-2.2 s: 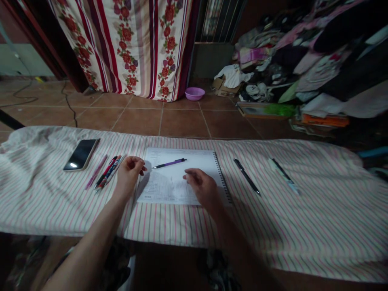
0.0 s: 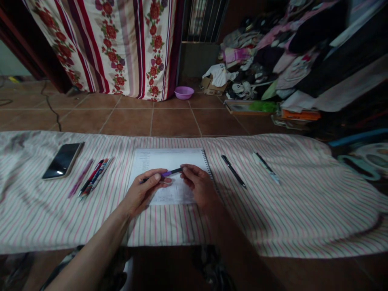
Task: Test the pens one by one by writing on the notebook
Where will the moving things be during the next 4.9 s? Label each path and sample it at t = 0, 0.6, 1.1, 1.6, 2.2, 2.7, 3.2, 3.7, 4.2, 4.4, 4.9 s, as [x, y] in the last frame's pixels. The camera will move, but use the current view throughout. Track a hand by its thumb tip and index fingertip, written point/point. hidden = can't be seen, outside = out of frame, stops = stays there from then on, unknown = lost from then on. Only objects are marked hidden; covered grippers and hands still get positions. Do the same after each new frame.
purple pen barrel: [164, 175] [165, 178] [170, 176] [172, 178] [172, 178] [171, 178] [171, 178] [171, 178] [168, 178] [163, 176] [160, 173]
small pen tip cone: hidden hidden hidden hidden hidden hidden hidden hidden [183, 172] [181, 173] [168, 182]
left hand: [162, 175]/[165, 172] [166, 182]/[169, 181] [166, 184]/[170, 172] [168, 185]/[172, 176] [167, 185]/[170, 177] [166, 187]/[169, 177] [166, 187]/[169, 178] [167, 188]/[169, 178] [165, 183]/[167, 178] [161, 181]/[163, 177] [157, 179]/[159, 175]
right hand: [182, 168]/[181, 167] [176, 174]/[174, 171] [178, 170]/[179, 177] [179, 171]/[180, 175] [179, 173]/[178, 174] [179, 172]/[179, 174] [180, 172]/[178, 172] [182, 170]/[180, 172] [186, 168]/[184, 169] [182, 172]/[180, 172] [169, 184]/[165, 184]

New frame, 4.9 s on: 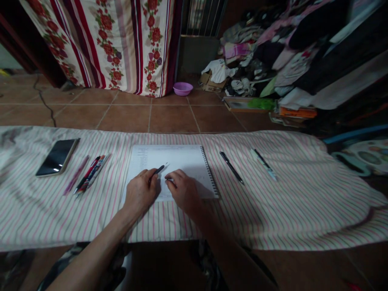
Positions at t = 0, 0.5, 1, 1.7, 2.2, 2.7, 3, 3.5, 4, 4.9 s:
purple pen barrel: [158, 170] [160, 172] [162, 174] [165, 175] [162, 175] [164, 173] stops
left hand: [155, 175]/[157, 171] [157, 177]/[159, 173] [159, 178]/[161, 175] [162, 180]/[165, 176] [161, 179]/[161, 172] [162, 178]/[163, 175] [163, 178]/[166, 178] stops
right hand: [167, 181]/[163, 181] [173, 176]/[167, 174] [172, 173]/[170, 172] [173, 171]/[173, 174] [172, 169]/[172, 174] [172, 168]/[173, 174] [172, 168]/[172, 175] [170, 167]/[172, 169] [171, 168]/[173, 173] [172, 169]/[172, 168]

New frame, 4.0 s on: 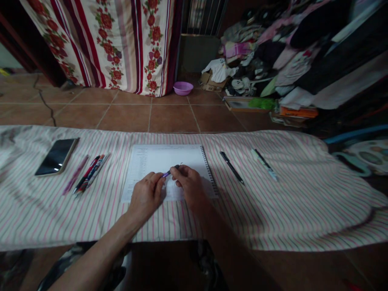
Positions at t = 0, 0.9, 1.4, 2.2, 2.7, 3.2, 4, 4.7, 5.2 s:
purple pen barrel: [166, 175] [166, 174] [166, 174] [166, 174] [164, 174] [164, 175] [164, 177] [156, 179] [155, 180]
right hand: [171, 168]/[173, 173] [172, 168]/[173, 168] [172, 168]/[174, 170] [173, 168]/[174, 171] [175, 167]/[174, 163] [176, 167]/[175, 163] [180, 164]/[178, 160] [173, 168]/[172, 163] [178, 165]/[177, 161]

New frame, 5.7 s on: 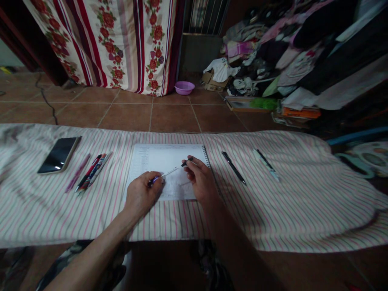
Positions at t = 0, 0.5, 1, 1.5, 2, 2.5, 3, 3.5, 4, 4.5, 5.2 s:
purple pen barrel: [153, 180] [144, 175] [146, 177] [152, 176] [159, 176] [164, 176] [163, 177] [159, 175] [155, 173] [155, 176] [151, 175]
black pen grip section: [186, 162] [173, 174] [167, 181] [167, 185] stops
thin white ink refill: [171, 171] [161, 167] [163, 168] [167, 170] [173, 167] [177, 168] [180, 167] [186, 163] [188, 163] [182, 166] [180, 167]
left hand: [160, 179]/[161, 177] [151, 175]/[152, 173] [154, 175]/[155, 174] [158, 176]/[159, 174] [163, 174]/[165, 174] [168, 176]/[170, 174] [167, 177]/[169, 173] [163, 175]/[164, 172] [158, 174]/[157, 171] [159, 179]/[158, 172] [153, 178]/[152, 169]
right hand: [187, 161]/[188, 158] [170, 179]/[173, 174] [164, 184]/[168, 178] [174, 172]/[170, 168] [174, 171]/[172, 173] [172, 170]/[174, 175] [179, 165]/[180, 169] [189, 159]/[189, 163] [186, 162]/[185, 163] [181, 165]/[179, 166] [178, 165]/[176, 166]

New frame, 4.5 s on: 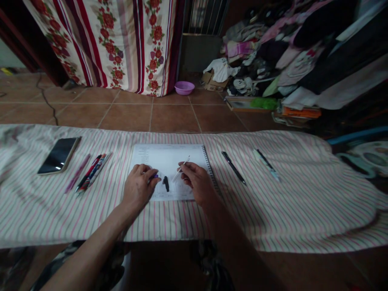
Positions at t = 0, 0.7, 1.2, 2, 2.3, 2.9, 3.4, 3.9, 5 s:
thin white ink refill: [182, 167] [180, 167] [176, 167] [176, 169] [169, 172] [160, 168] [149, 165] [151, 166] [178, 164]
left hand: [159, 179]/[158, 172] [153, 178]/[152, 170] [153, 174]/[158, 171] [166, 169]/[166, 170] [170, 165]/[169, 172] [162, 160]/[162, 164] [149, 159]/[149, 161] [153, 159]/[153, 162] [152, 171]/[153, 166]
right hand: [181, 165]/[179, 166] [178, 165]/[176, 166] [173, 166]/[173, 165] [172, 167]/[175, 167] [169, 169]/[173, 171] [173, 169]/[175, 173] [164, 187]/[169, 183] [168, 176]/[170, 178] [175, 166]/[175, 170]

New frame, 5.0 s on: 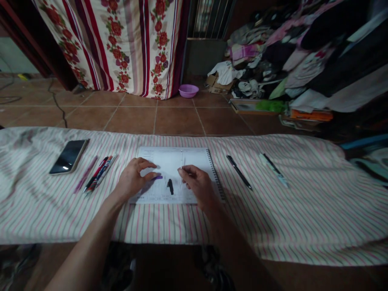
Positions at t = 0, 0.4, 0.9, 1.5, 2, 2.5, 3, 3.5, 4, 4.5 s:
purple pen barrel: [157, 178] [152, 178] [145, 163] [169, 171] stops
thin white ink refill: [182, 167] [182, 164] [183, 164] [200, 158] [194, 159] [193, 159] [190, 161] [187, 162] stops
left hand: [156, 174]/[157, 169] [150, 179]/[155, 177] [148, 168]/[148, 164] [168, 174]/[172, 171] [168, 175]/[171, 173] [168, 175]/[170, 173] [168, 176]/[171, 173] [170, 177]/[173, 174] stops
right hand: [179, 170]/[179, 173] [178, 168]/[179, 171] [181, 167]/[180, 168] [196, 159]/[195, 159] [190, 162]/[189, 161] [187, 163]/[186, 164] [184, 165]/[183, 165] [181, 166]/[178, 165] [178, 167]/[175, 164] [176, 169]/[175, 162]

